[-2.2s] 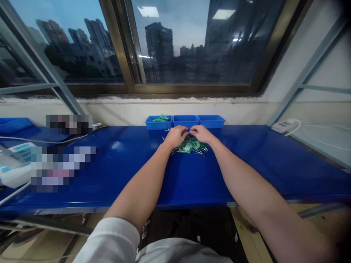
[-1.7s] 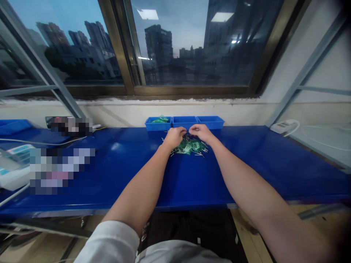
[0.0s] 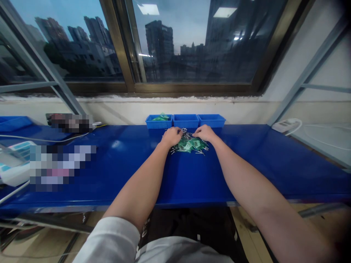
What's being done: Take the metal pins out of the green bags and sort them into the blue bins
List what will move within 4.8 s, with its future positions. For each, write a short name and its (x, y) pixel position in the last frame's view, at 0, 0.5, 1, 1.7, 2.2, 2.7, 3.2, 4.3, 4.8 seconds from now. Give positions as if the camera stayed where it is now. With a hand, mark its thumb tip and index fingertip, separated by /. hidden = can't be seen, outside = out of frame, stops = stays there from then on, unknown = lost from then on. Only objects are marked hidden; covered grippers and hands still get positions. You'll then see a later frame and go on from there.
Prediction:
thin metal pin: hidden hidden hidden (194, 133) (187, 129) (186, 129) hidden hidden hidden
left hand: (182, 132)/(181, 132) (183, 133)/(182, 133) (183, 133)/(182, 134) (184, 133)/(182, 133) (191, 133)/(189, 131) (185, 130)/(186, 130) (182, 131)/(181, 128) (182, 134)/(183, 135) (182, 134)/(183, 135)
right hand: (193, 135)/(195, 136) (194, 134)/(194, 134) (192, 136)/(194, 136) (194, 132)/(195, 134) (187, 128)/(189, 128) (186, 129)/(186, 129) (190, 132)/(193, 118) (189, 137)/(188, 135) (191, 135)/(188, 136)

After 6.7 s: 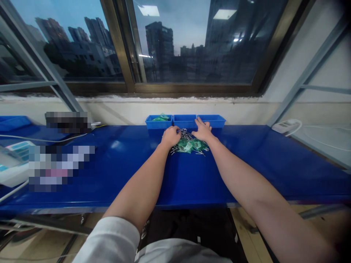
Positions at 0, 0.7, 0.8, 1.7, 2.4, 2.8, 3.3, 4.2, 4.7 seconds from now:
thin metal pin: hidden hidden hidden (191, 134) (186, 129) (193, 121) hidden hidden hidden
right hand: (192, 133)/(195, 119) (190, 134)/(190, 135) (190, 135)/(189, 137) (193, 135)/(191, 136) (189, 131)/(187, 129) (194, 127)/(193, 121) (187, 133)/(193, 120) (195, 128)/(195, 124) (195, 135)/(192, 136)

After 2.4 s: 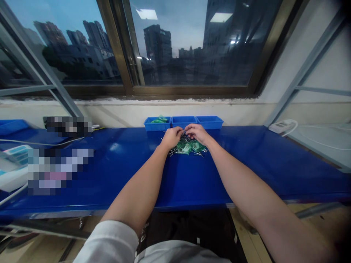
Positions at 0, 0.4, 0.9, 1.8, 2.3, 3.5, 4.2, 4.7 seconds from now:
thin metal pin: (184, 131) (191, 122) hidden hidden hidden hidden hidden hidden
thin metal pin: hidden hidden hidden hidden (190, 136) (187, 124) hidden hidden
left hand: (183, 131)/(185, 131) (178, 131)/(179, 127) (179, 134)/(180, 131) (179, 134)/(180, 132) (180, 135)/(181, 132) (180, 129)/(179, 126) (180, 133)/(180, 129) (181, 135)/(179, 136)
right hand: (187, 132)/(186, 130) (192, 128)/(191, 122) (186, 134)/(191, 121) (194, 129)/(193, 126) (193, 137)/(191, 137) (188, 128)/(188, 125) (191, 132)/(194, 119) (188, 135)/(187, 136)

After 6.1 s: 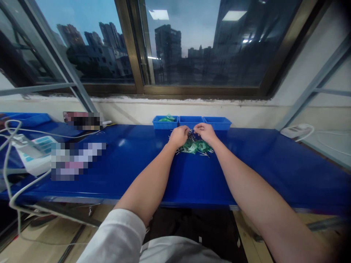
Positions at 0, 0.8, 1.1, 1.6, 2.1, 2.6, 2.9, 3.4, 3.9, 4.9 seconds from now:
thin metal pin: (192, 130) (208, 120) hidden hidden hidden hidden hidden hidden hidden hidden
thin metal pin: hidden hidden hidden hidden hidden hidden (194, 130) (191, 131) (203, 126) hidden
left hand: (188, 130)/(190, 132) (185, 132)/(186, 128) (186, 133)/(186, 129) (189, 135)/(187, 132) (189, 136)/(187, 135) (189, 136)/(188, 136) (189, 135)/(187, 129) (189, 132)/(191, 132) (186, 129)/(187, 125) (186, 133)/(185, 133)
right hand: (194, 129)/(195, 130) (208, 128)/(209, 120) (207, 131)/(211, 119) (202, 133)/(201, 132) (195, 138)/(196, 139) (193, 138)/(197, 139) (195, 131)/(194, 133) (192, 131)/(193, 131) (204, 126)/(202, 126) (198, 134)/(198, 135)

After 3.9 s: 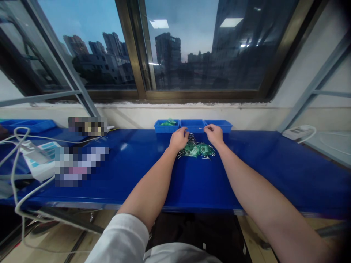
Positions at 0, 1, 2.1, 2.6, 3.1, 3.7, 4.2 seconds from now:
thin metal pin: hidden hidden (193, 133) (192, 133) (200, 128) hidden hidden
left hand: (188, 132)/(188, 128) (187, 137)/(187, 136) (189, 135)/(189, 137) (191, 135)/(191, 137) (189, 135)/(189, 132) (188, 137)/(188, 134) (194, 140)/(189, 136)
right hand: (205, 129)/(203, 129) (199, 137)/(200, 138) (194, 134)/(193, 131) (194, 132)/(195, 132) (203, 131)/(201, 129) (206, 134)/(212, 122) (199, 136)/(199, 131)

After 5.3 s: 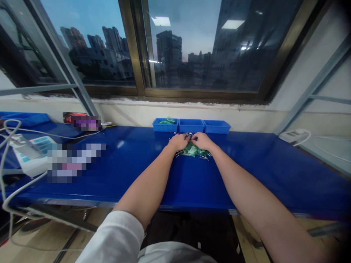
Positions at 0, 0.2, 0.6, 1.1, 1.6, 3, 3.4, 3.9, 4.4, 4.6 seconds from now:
thin metal pin: hidden hidden (191, 138) (191, 132) (193, 130) hidden hidden hidden hidden hidden
thin metal pin: hidden hidden hidden hidden hidden hidden (193, 140) (192, 134) (191, 132) (195, 133)
right hand: (192, 141)/(192, 142) (192, 141)/(191, 143) (192, 139)/(192, 141) (192, 133)/(192, 136) (199, 129)/(198, 130) (193, 140)/(195, 141) (194, 140)/(195, 144) (195, 131)/(194, 133) stops

